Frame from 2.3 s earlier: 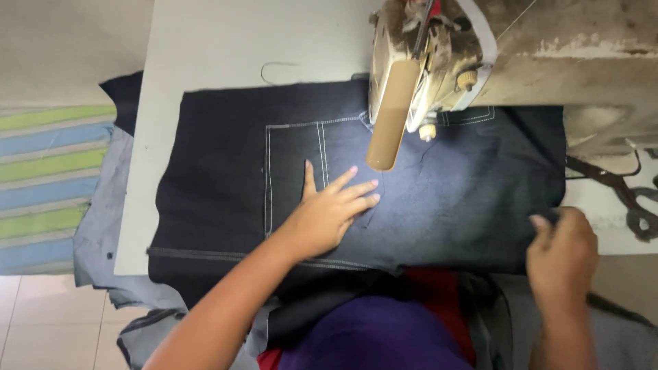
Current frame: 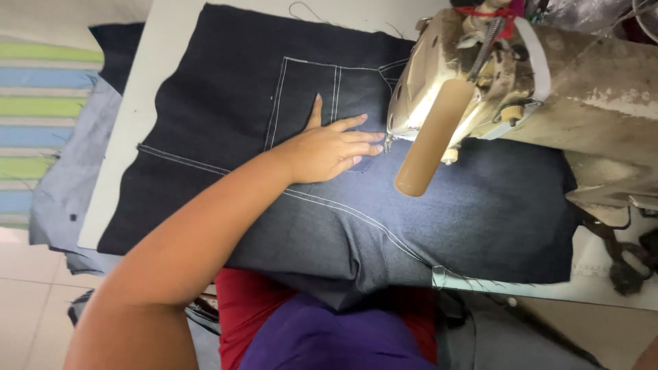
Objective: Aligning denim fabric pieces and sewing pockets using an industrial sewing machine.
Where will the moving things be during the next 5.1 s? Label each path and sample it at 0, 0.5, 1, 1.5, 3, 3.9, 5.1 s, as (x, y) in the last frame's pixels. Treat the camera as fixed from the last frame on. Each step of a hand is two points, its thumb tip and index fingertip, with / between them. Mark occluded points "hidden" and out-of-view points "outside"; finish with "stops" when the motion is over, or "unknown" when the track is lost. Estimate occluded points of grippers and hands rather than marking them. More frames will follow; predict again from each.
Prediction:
dark denim garment panel with white-stitched pocket: (355, 164) (366, 172) (374, 171) (371, 169) stops
left hand: (358, 158)/(376, 154) (357, 174)/(383, 157) (384, 204)/(389, 168) (356, 133)/(357, 103) (366, 181)/(385, 149) (370, 185)/(387, 168) (378, 198)/(363, 173)
right hand: (608, 261)/(637, 232) (444, 224)/(462, 195) (403, 192)/(397, 172) (387, 209)/(393, 180) (375, 198)/(388, 157) (393, 182)/(394, 170) (390, 166)/(387, 164)

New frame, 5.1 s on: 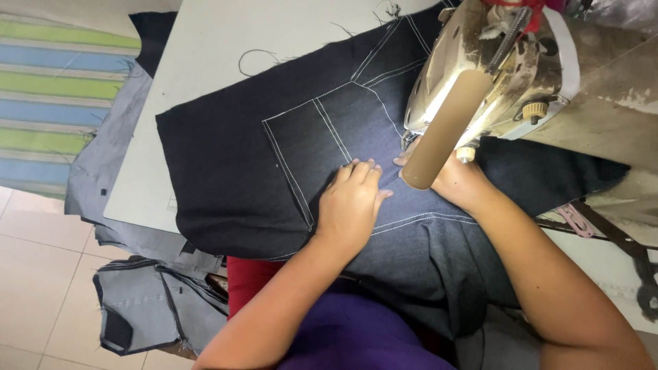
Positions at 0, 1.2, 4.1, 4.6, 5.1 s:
dark denim garment panel with white-stitched pocket: (380, 164) (381, 159) (383, 162) (395, 154) (388, 164)
left hand: (390, 195)/(377, 170) (375, 172)/(396, 167) (371, 154)/(397, 150) (378, 153)/(403, 148) (391, 189)/(408, 161)
right hand: (406, 164)/(403, 162) (481, 260)/(505, 257) unknown

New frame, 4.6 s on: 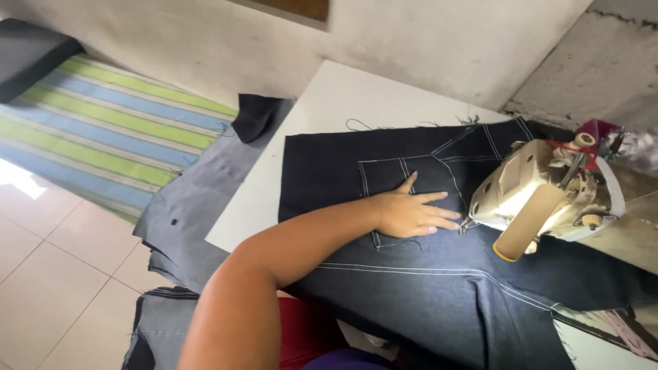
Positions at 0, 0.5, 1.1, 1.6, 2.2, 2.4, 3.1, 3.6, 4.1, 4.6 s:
dark denim garment panel with white-stitched pocket: (447, 231) (442, 238) (446, 231) (453, 240) (453, 242) (450, 245) (450, 229) (451, 215) (453, 213) (446, 213)
left hand: (433, 228)/(454, 228) (444, 259)/(460, 239) (445, 268)/(456, 239) (443, 258)/(452, 231) (446, 256)/(454, 235) (453, 284)/(454, 242) (440, 307)/(453, 267) (446, 281)/(458, 245) (425, 259)/(429, 223) (396, 210)/(410, 196)

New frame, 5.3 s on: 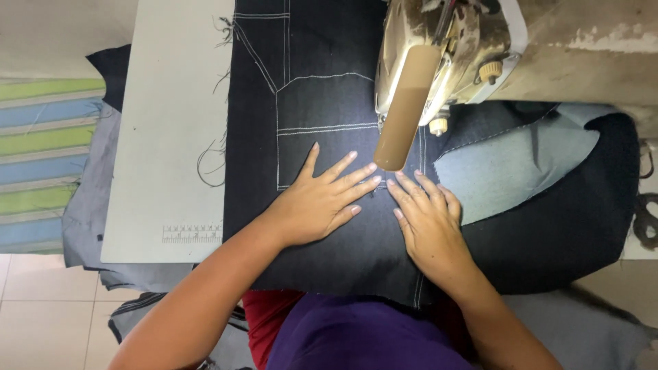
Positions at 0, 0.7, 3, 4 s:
dark denim garment panel with white-stitched pocket: (370, 118) (369, 104) (373, 84) (291, 148)
left hand: (357, 209)/(380, 180) (359, 205)/(377, 174) (338, 112)/(338, 91) (355, 147)/(363, 133)
right hand: (396, 213)/(388, 185) (410, 212)/(400, 190) (616, 193)/(630, 183) (417, 152)/(396, 142)

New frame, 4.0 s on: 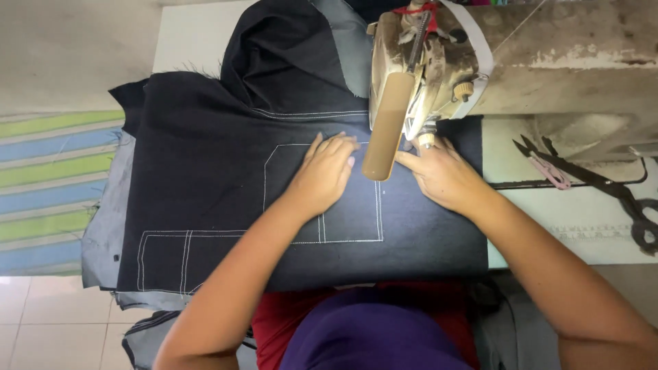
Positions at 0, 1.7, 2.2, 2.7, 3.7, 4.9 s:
dark denim garment panel with white-stitched pocket: (293, 164) (293, 161) (293, 160) (303, 179) (357, 200) (361, 188)
left hand: (352, 161)/(359, 149) (363, 174)/(375, 160) (363, 173)/(376, 157) (370, 189)/(378, 155) (397, 220)/(399, 180) (379, 266)/(389, 232)

